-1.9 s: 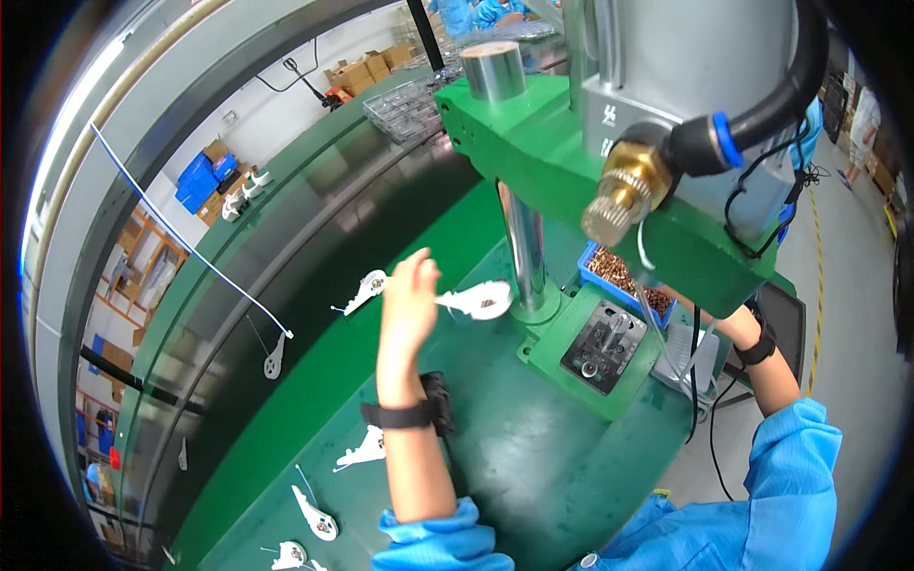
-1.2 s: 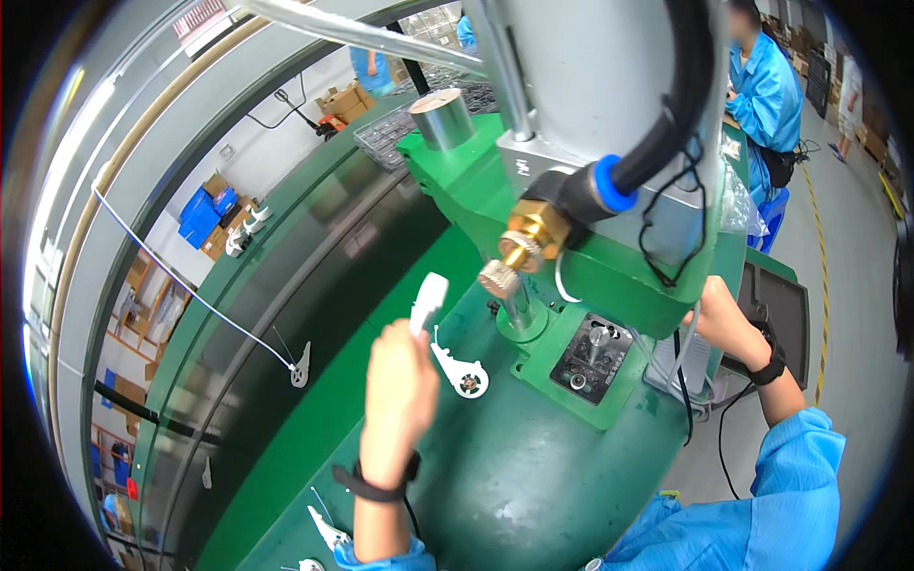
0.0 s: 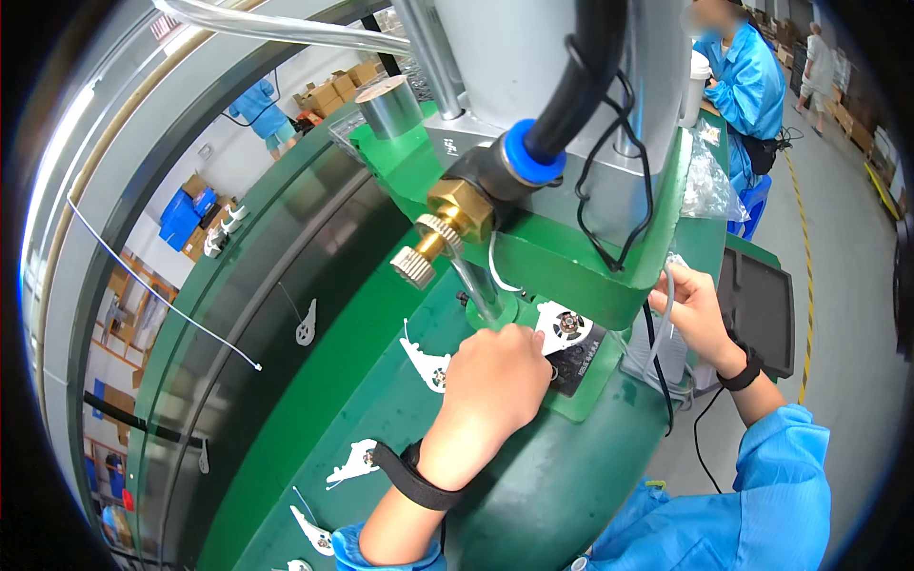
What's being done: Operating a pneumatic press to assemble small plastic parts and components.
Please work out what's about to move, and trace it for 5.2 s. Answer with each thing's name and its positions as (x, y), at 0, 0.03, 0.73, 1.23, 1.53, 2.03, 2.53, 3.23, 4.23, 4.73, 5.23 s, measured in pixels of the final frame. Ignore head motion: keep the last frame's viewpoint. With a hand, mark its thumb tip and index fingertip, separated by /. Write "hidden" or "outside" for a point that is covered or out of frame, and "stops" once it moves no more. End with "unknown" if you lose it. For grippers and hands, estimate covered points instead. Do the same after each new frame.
white plastic lever part with wire: (427, 367) (427, 367) (427, 367) (427, 367) (427, 367) (427, 367) (386, 327) (294, 318) stops
white plastic lever part with wire: (561, 327) (564, 326) (558, 327) (533, 326) (514, 336) (414, 323) (380, 307) (286, 292) stops
white plastic lever part with wire: (306, 327) (306, 327) (306, 327) (306, 327) (306, 327) (306, 327) (306, 327) (382, 226) (369, 468) stops
white plastic lever part with wire: (203, 458) (203, 458) (203, 458) (203, 458) (203, 458) (203, 458) (203, 458) (203, 458) (243, 379) (284, 445) (346, 518)
left hand: (535, 337)/(521, 360) (537, 335)/(522, 359) (540, 332)/(526, 360) (530, 339)/(518, 356) (529, 340)/(517, 362) (495, 315)/(492, 340) (384, 327)/(385, 323) (444, 221)/(435, 215) (290, 343)/(277, 333) (296, 348)/(299, 343) (350, 503)/(352, 482)
right hand: (643, 300)/(641, 291) (643, 295)/(640, 283) (584, 333)/(571, 316) (637, 297)/(636, 269) (605, 280)/(595, 261) (595, 287)/(588, 270) (609, 264)/(611, 253) (627, 276)/(631, 268) (649, 257)/(654, 249) (648, 267)/(654, 256) (678, 274)/(677, 262)

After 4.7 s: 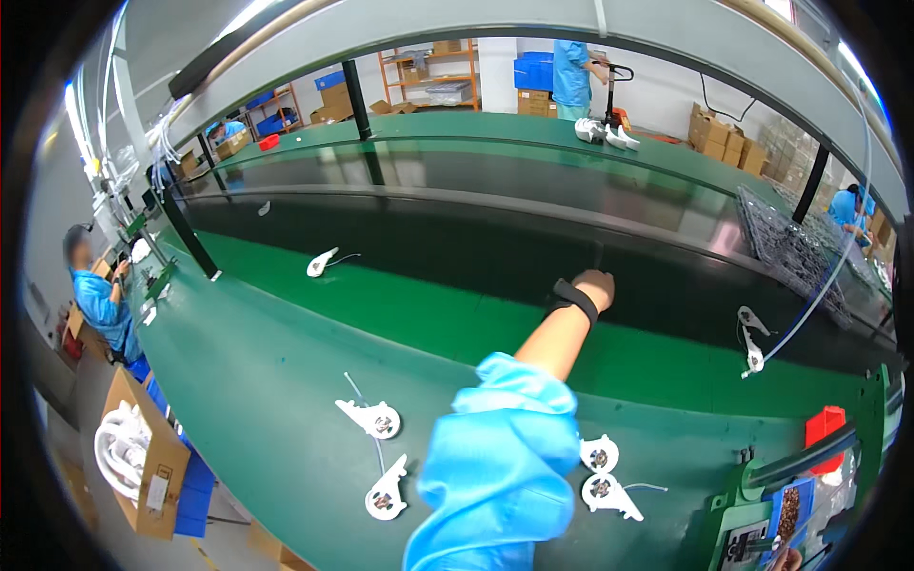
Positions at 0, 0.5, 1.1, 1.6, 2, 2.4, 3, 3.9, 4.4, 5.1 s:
white plastic lever part with wire: (551, 354) (512, 466) stops
white plastic lever part with wire: (607, 494) (607, 494) (642, 512) (801, 529) (788, 537) (783, 532) (780, 531) (773, 531) stops
left hand: (599, 287)/(600, 286) (505, 442)/(523, 429) (630, 515)/(631, 495) (799, 499)/(783, 511) (787, 515)/(773, 524) (782, 514)/(766, 524) (781, 513)/(761, 525) (786, 508)/(770, 518) stops
right hand: (784, 550)/(790, 548) (779, 570)/(786, 565) outside outside outside outside outside (765, 562)/(765, 559) (783, 566)/(789, 556) (776, 542)/(778, 537)

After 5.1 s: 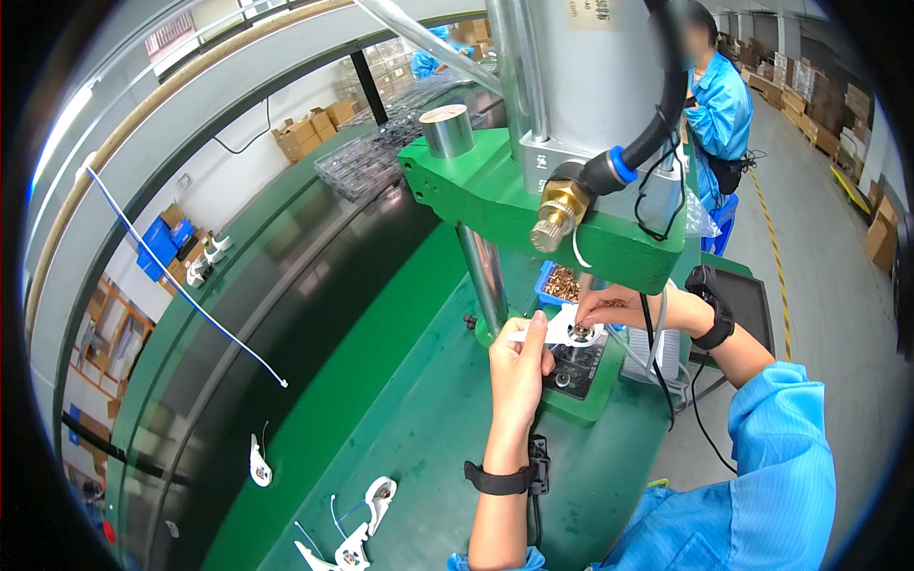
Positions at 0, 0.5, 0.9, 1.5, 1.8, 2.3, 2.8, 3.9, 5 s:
white plastic lever part with wire: (573, 328) (572, 326) (555, 331) (560, 329) (565, 330) (485, 392) (423, 217) stops
white plastic lever part with wire: (258, 464) (258, 464) (258, 464) (258, 464) (258, 464) (258, 464) (303, 391) (593, 316) (582, 330)
left hand: (541, 312)/(543, 338) (547, 311)/(544, 343) (542, 316)/(544, 342) (543, 307)/(550, 330) (543, 305)/(549, 328) (482, 342)/(476, 359) (324, 400)/(310, 389) (560, 336)/(560, 310) (563, 344)/(547, 327)
right hand: (590, 325)/(585, 321) (658, 270)/(660, 227) (623, 288)/(619, 272) (590, 288)/(584, 273) (610, 282)/(606, 274) (642, 292)/(638, 282) (658, 297)/(650, 288) (652, 317)/(645, 308) (634, 312)/(632, 309)

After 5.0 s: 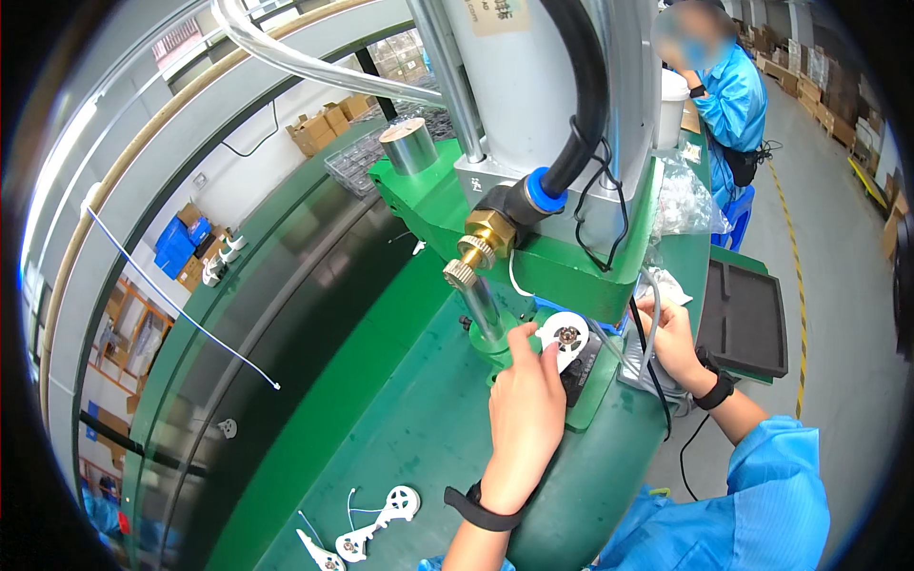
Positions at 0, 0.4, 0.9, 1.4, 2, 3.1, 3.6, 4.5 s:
white plastic lever part with wire: (563, 340) (556, 345) (544, 347) (543, 343) (527, 347) (327, 357) (397, 253) (397, 253)
white plastic lever part with wire: (227, 427) (227, 427) (227, 427) (227, 427) (227, 427) (227, 427) (278, 335) (362, 446)
left hand: (548, 351)/(533, 333) (547, 360)/(541, 345) (543, 361)/(540, 350) (545, 360)/(542, 347) (548, 360)/(540, 346) (365, 342)/(370, 332) (308, 350)/(298, 334) (456, 391)/(430, 358)
right hand: (631, 315)/(629, 311) (626, 306)/(619, 294) (596, 317)/(587, 305) (579, 336)/(566, 320) (627, 304)/(625, 285) (603, 284)/(607, 280) (624, 317)/(627, 307) (646, 329)/(647, 320)

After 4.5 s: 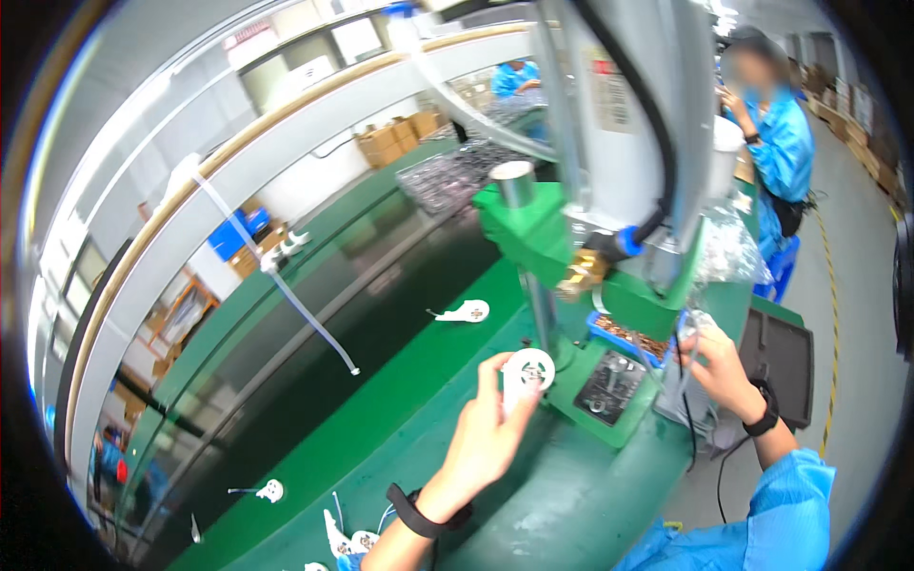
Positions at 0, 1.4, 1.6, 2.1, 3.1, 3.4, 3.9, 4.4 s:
white plastic lever part with wire: (526, 377) (628, 355) (617, 359) (602, 364) (594, 371) (593, 367) (588, 370) (599, 359)
left hand: (529, 388)/(508, 360) (616, 390)/(586, 372) (615, 390)/(588, 380) (616, 389)/(588, 389) stops
right hand: (686, 360)/(688, 352) (670, 366)/(670, 361) (675, 351)/(671, 347) (649, 345)/(645, 324) (623, 371)/(616, 360) (621, 367)/(615, 362) (653, 346)/(645, 332) (660, 333)/(655, 315)

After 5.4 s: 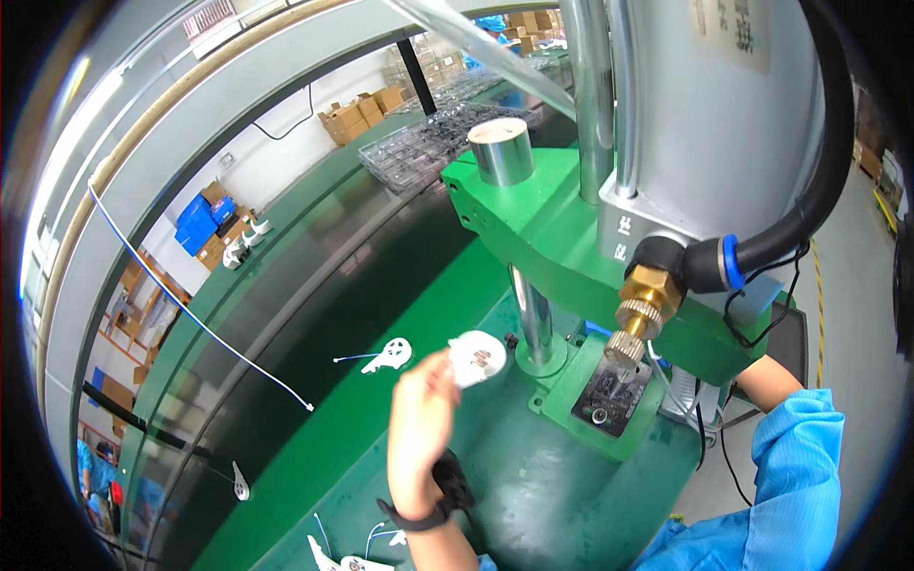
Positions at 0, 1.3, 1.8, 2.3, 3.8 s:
white plastic lever part with wire: (390, 355) (624, 371) (622, 369) (616, 376) (616, 375)
left hand: (457, 372)/(454, 361) (633, 383)/(598, 346) (634, 384)/(588, 348) (627, 389)/(586, 361) (627, 391)/(588, 363)
right hand: (659, 347)/(645, 317) (679, 357)/(680, 346) (673, 362)/(672, 357) (680, 337)/(678, 324) (661, 347)/(658, 322)

